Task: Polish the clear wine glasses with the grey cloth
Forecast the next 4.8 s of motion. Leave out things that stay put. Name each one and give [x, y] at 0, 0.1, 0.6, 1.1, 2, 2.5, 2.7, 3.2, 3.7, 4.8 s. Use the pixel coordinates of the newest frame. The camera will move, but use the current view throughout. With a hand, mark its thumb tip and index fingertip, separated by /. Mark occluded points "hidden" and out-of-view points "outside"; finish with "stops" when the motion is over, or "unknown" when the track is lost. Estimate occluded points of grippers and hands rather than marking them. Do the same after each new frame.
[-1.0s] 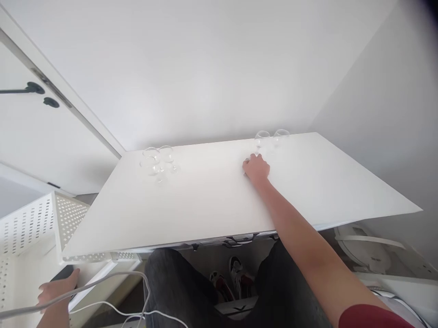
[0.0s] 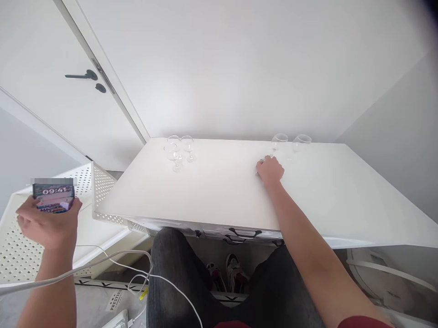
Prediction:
black smartphone: [53, 196] [75, 185] [90, 187] [80, 232] [100, 237] stops
grey cloth: [261, 164] [261, 165] [261, 165] [261, 164] [260, 166] [250, 170] [254, 171] [261, 169] [259, 170] [255, 155]
clear wine glass: [175, 159] [175, 159] [175, 159] [175, 159] [175, 159] [175, 159] [175, 159] [175, 159] [175, 159] [223, 165]
left hand: [84, 202]/[39, 200] [91, 195]/[51, 186] [103, 195]/[68, 188] [96, 227]/[69, 235] [91, 240]/[84, 238] [121, 252]/[120, 236] [151, 193]/[149, 182] [170, 171]/[155, 165] [177, 160]/[159, 159] [226, 169]/[222, 159]
right hand: [264, 163]/[265, 161] [263, 163]/[265, 162] [263, 163]/[264, 162] [263, 163]/[265, 161] [262, 163]/[265, 162] [251, 157]/[251, 164] [252, 157]/[256, 166] [261, 158]/[260, 160] [263, 162]/[262, 162] [262, 150]/[263, 155]

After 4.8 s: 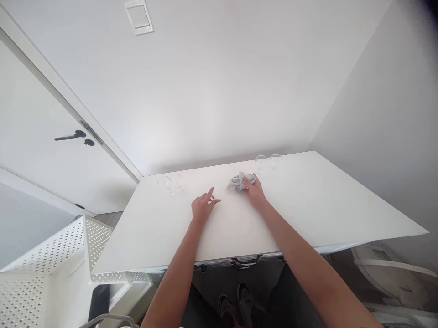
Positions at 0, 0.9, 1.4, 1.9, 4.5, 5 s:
grey cloth: [240, 181] [226, 196] [224, 197] [223, 195] [231, 197] [231, 196]
clear wine glass: [215, 193] [219, 199] [217, 198] [216, 196] [234, 209] [234, 209]
left hand: [218, 198]/[213, 188] [220, 201]/[218, 194] [200, 193]/[201, 201] [201, 194]/[201, 201] unknown
right hand: [244, 177]/[248, 180] [227, 199]/[222, 186] [228, 195]/[221, 191] [229, 191]/[222, 188] [227, 192]/[226, 192] [227, 194]/[227, 194]

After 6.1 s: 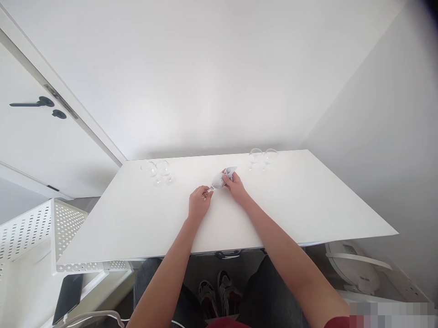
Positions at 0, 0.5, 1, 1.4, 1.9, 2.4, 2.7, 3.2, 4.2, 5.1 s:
grey cloth: [222, 178] [225, 179] [226, 181] [224, 180] [224, 182] [232, 171] [223, 178] [220, 181] [213, 183] [216, 190]
clear wine glass: [216, 183] [218, 184] [219, 188] [218, 185] [218, 185] [210, 178] [214, 183] [211, 181] [208, 181] [205, 182]
left hand: [211, 192]/[210, 191] [212, 193]/[211, 192] [213, 193]/[213, 197] [213, 194]/[213, 195] [211, 193]/[211, 192] [205, 188]/[206, 191] [210, 189]/[212, 196] [207, 189]/[208, 192] [207, 187]/[211, 195] [212, 192]/[204, 197]
right hand: [224, 175]/[223, 173] [229, 174]/[226, 172] [230, 177]/[225, 174] [227, 177]/[225, 172] [227, 178]/[223, 174] [236, 172]/[238, 172] [231, 179]/[230, 175] [224, 182]/[217, 173] [214, 187]/[216, 185] [216, 187]/[211, 186]

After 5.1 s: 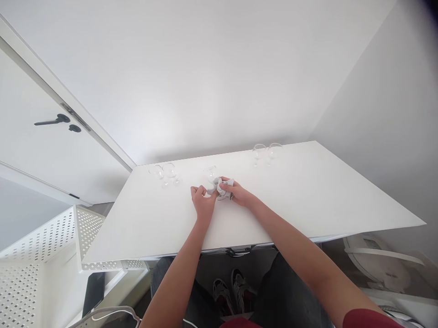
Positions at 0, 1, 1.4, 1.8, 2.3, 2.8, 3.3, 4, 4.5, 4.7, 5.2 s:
grey cloth: [221, 188] [220, 187] [221, 188] [233, 179] [229, 182] [229, 183] [217, 200] [237, 197] [276, 182] stops
clear wine glass: [210, 180] [206, 184] [207, 187] [206, 186] [216, 190] [218, 189] [209, 188] [237, 178] [276, 162] stops
left hand: [217, 190]/[210, 196] [210, 186]/[206, 178] [210, 187]/[206, 179] [209, 188]/[200, 180] [224, 197]/[210, 186] [226, 196]/[211, 185] [216, 189]/[203, 179] [207, 184]/[204, 182] [204, 184]/[206, 189] stops
right hand: [221, 184]/[216, 184] [215, 190]/[214, 188] [217, 188]/[218, 187] [234, 168]/[234, 173] [223, 178]/[225, 177] [224, 180]/[226, 178] [215, 202]/[213, 202] [239, 199]/[233, 194] [278, 183]/[274, 178] stops

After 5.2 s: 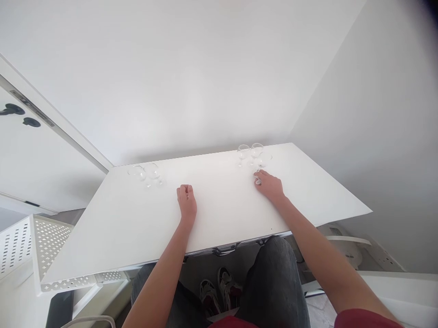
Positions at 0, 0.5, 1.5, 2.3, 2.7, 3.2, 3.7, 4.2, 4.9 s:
grey cloth: [257, 180] [258, 180] [260, 180] [229, 187] [210, 180] [203, 186] [204, 185] [205, 182] [202, 185]
clear wine glass: [155, 171] [155, 171] [156, 172] [194, 179] [191, 181] [188, 182] [189, 182] [193, 181] [195, 181]
left hand: [189, 187]/[192, 192] [183, 187]/[183, 188] [158, 181]/[159, 177] [191, 181]/[190, 177] [193, 181]/[191, 177] [185, 179]/[187, 176] [188, 181]/[188, 177] [193, 183]/[192, 178] [190, 183]/[191, 176]
right hand: [259, 181]/[255, 175] [259, 181]/[256, 177] [261, 182]/[261, 183] [226, 190]/[230, 182] [208, 178]/[210, 178] [204, 190]/[202, 184] [206, 188]/[204, 186] [207, 186]/[212, 182] [206, 186]/[205, 179]

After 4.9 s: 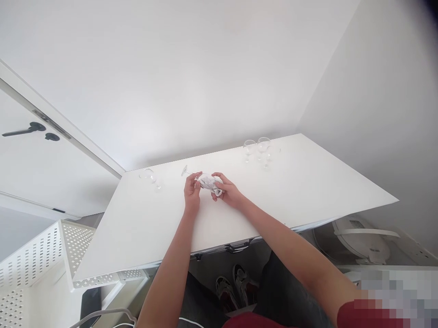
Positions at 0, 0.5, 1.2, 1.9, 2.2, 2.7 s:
right hand: [215, 184]/[213, 177] [215, 181]/[217, 177] [217, 185]/[213, 178] [217, 183]/[211, 183] [212, 189]/[205, 182] [214, 189]/[206, 181]

